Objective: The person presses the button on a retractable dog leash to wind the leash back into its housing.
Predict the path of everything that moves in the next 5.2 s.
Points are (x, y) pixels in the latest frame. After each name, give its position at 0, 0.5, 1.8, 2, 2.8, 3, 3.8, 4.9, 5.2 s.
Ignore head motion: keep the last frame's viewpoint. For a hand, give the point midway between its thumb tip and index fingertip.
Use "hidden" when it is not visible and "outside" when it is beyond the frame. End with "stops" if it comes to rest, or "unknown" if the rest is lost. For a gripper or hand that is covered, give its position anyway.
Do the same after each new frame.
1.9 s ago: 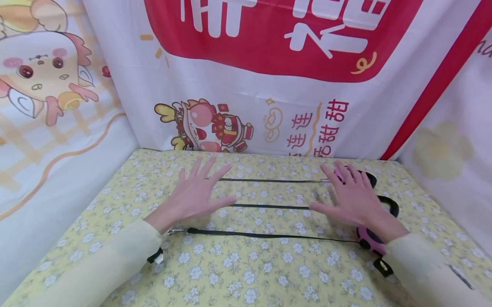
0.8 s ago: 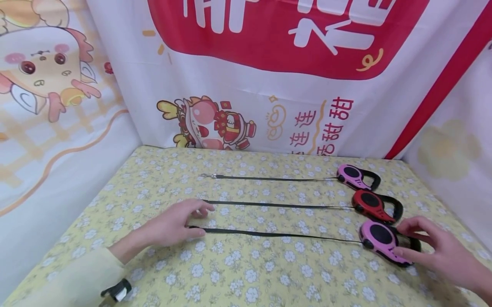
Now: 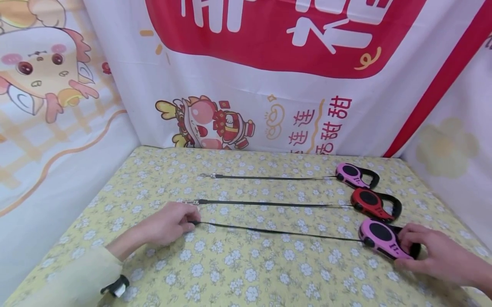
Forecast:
pink retractable dog leash: (384, 239) (382, 217) (379, 160) (381, 159) (380, 159) (379, 159) (375, 159) (369, 161) (368, 161)
left hand: (195, 225) (186, 184) (183, 139) (184, 138) (187, 139) (187, 138) (192, 140) (197, 140) (198, 141)
right hand: (392, 256) (385, 224) (382, 172) (384, 170) (383, 169) (382, 169) (378, 169) (373, 172) (371, 171)

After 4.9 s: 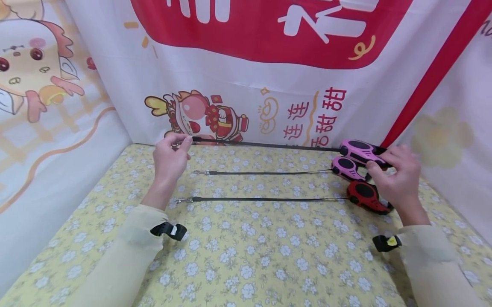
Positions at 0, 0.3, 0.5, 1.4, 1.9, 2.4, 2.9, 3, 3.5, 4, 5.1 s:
pink retractable dog leash: (364, 153) (363, 154) (363, 154) (358, 155) (357, 155) (355, 156) (353, 156) stops
left hand: (187, 136) (189, 137) (189, 138) (196, 141) (198, 142) (200, 143) (206, 147) (207, 149) (210, 150) (212, 151) (216, 152)
right hand: (368, 164) (367, 164) (366, 164) (364, 167) (361, 167) (360, 166) stops

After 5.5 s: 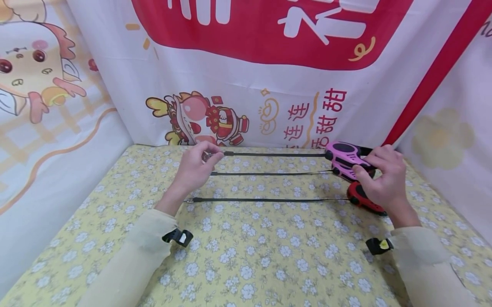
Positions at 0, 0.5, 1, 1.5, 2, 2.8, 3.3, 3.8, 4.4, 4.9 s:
pink retractable dog leash: (349, 155) (347, 156) (345, 156) (344, 156) (342, 157) (342, 158) (340, 158) (339, 159) stops
left hand: (219, 154) (222, 155) (223, 155) (224, 157) stops
right hand: (355, 167) (352, 168) (351, 167) (349, 167) (348, 168) (347, 168) (344, 169) stops

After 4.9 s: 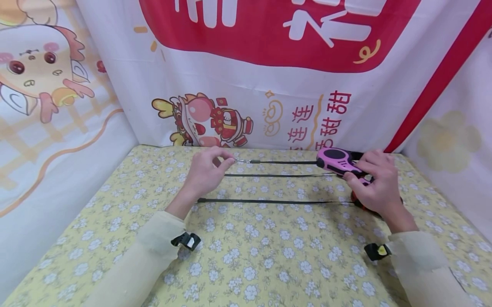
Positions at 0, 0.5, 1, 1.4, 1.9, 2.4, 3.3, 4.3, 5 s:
pink retractable dog leash: (340, 162) (339, 162) (338, 162) (337, 163) (335, 163) (335, 163) (335, 163) (330, 164) (328, 164)
left hand: (231, 159) (231, 160) (233, 160) (233, 161) (233, 162) (234, 162) (239, 165) stops
right hand: (345, 174) (345, 173) (344, 174) (343, 174) (342, 174) (342, 175) (341, 175) (337, 175) (334, 176)

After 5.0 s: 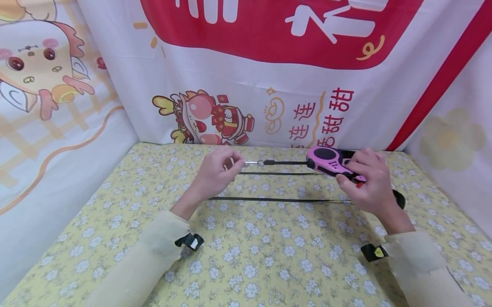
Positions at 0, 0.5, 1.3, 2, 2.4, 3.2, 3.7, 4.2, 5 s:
pink retractable dog leash: (330, 162) (329, 162) (327, 162) (324, 164) (323, 164) (319, 164) (317, 165) stops
left hand: (241, 163) (241, 163) (244, 166) (246, 169) (246, 169) (249, 170) (250, 171) stops
right hand: (336, 174) (336, 174) (333, 173) (331, 175) (330, 175) (327, 177) (326, 180) (323, 180) (321, 181)

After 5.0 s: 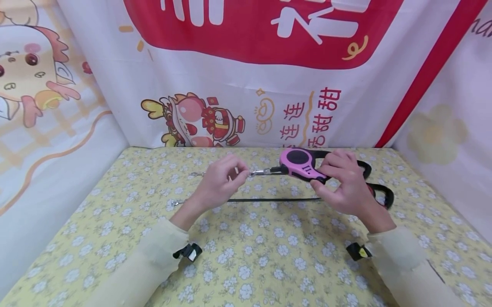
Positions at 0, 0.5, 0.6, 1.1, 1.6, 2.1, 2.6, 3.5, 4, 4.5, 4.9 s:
pink retractable dog leash: (303, 165) (304, 163) (304, 163) (305, 161) (339, 176) (366, 217) (366, 233) stops
red retractable dog leash: (379, 194) (379, 194) (379, 194) (379, 194) (379, 194) (379, 194) (379, 194) (379, 194) (355, 194) (358, 192) (360, 189)
left hand: (244, 174) (245, 174) (245, 173) (249, 166) (274, 187) (301, 214) (302, 221) (215, 196) (197, 201) (193, 195) (188, 180)
right hand: (311, 180) (312, 180) (312, 179) (309, 182) (342, 197) (373, 239) (374, 258) (373, 200) (371, 208) (373, 204) (374, 197)

